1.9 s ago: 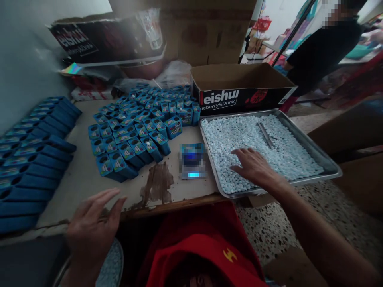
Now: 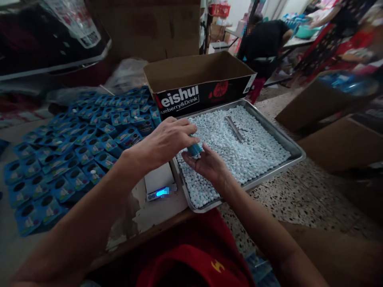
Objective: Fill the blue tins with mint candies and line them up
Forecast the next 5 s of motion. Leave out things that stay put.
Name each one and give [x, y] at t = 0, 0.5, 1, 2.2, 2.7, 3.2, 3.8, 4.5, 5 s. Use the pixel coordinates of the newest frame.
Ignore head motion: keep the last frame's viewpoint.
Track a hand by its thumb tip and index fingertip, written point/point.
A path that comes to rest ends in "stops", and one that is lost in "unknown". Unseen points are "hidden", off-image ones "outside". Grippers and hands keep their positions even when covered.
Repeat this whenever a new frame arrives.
blue mint tin: [193, 147] [188, 146] [157, 158] [145, 176] [145, 176] [153, 168] [165, 158] [145, 174] [131, 182]
left hand: [191, 141]/[200, 146] [178, 141]/[194, 144] [157, 167]/[148, 155] [121, 193]/[113, 182] [126, 200]/[117, 183] [154, 172]/[155, 161] [165, 163]/[161, 152] [147, 182]/[141, 170] [124, 188]/[113, 174]
right hand: [201, 141]/[193, 143] [200, 142]/[194, 142] [191, 149]/[192, 147] [188, 166]/[190, 157] [199, 152]/[198, 149] [182, 152]/[181, 150] [192, 158]/[187, 154] [141, 178]/[140, 168] [196, 149]/[198, 143]

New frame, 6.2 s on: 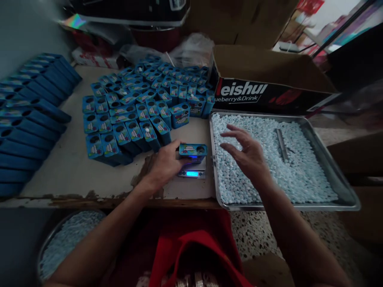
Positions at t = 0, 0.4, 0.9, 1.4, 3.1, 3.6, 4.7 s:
blue mint tin: [193, 151] [190, 150] [25, 46] [36, 67] hidden hidden hidden
blue mint tin: [162, 129] [162, 129] [162, 129] [164, 129] [195, 152] [195, 152] [214, 145]
left hand: [193, 160]/[189, 146] [197, 160]/[194, 142] [55, 68]/[9, 25] [50, 72]/[44, 63] unknown
right hand: [221, 144]/[220, 138] [224, 150]/[222, 148] [168, 131]/[157, 131] [175, 125]/[161, 128] [243, 158]/[243, 159] [239, 165]/[238, 165] [237, 138]/[227, 143]

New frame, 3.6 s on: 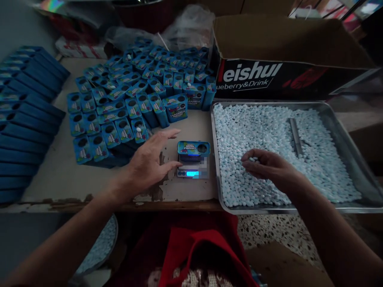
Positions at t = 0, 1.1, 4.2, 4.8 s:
blue mint tin: [193, 151] [215, 143] hidden hidden
left hand: [180, 161]/[181, 132] [207, 147]/[220, 143] [102, 155]/[99, 148] [179, 166]/[168, 149]
right hand: [244, 164]/[243, 163] [242, 134]/[231, 140] [241, 168]/[236, 163] [258, 162]/[255, 160]

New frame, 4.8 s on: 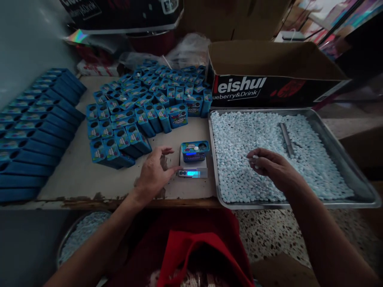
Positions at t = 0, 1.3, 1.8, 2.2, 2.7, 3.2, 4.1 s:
blue mint tin: [195, 150] [235, 135] [224, 140] [211, 145] [194, 150] [194, 150] [165, 136]
left hand: [181, 165]/[171, 150] [227, 134]/[241, 138] [217, 138]/[220, 133] unknown
right hand: [251, 160]/[249, 159] [241, 138]/[237, 136] [238, 140]/[233, 137] [232, 142]/[231, 140] [250, 149]/[249, 147] [241, 148]/[239, 146] [206, 143]/[203, 141]

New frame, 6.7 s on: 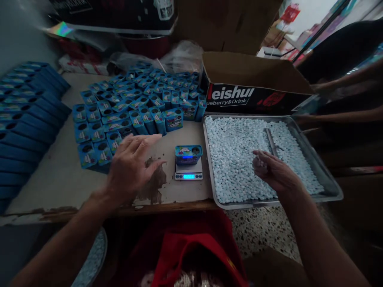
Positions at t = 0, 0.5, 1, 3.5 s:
blue mint tin: [189, 154] [188, 155] [48, 66] hidden
left hand: [163, 157]/[162, 138] [188, 164]/[180, 142] [50, 72]/[28, 36] [172, 163]/[173, 139]
right hand: [256, 153]/[254, 155] [229, 156]/[229, 160] [158, 141]/[147, 140] unknown

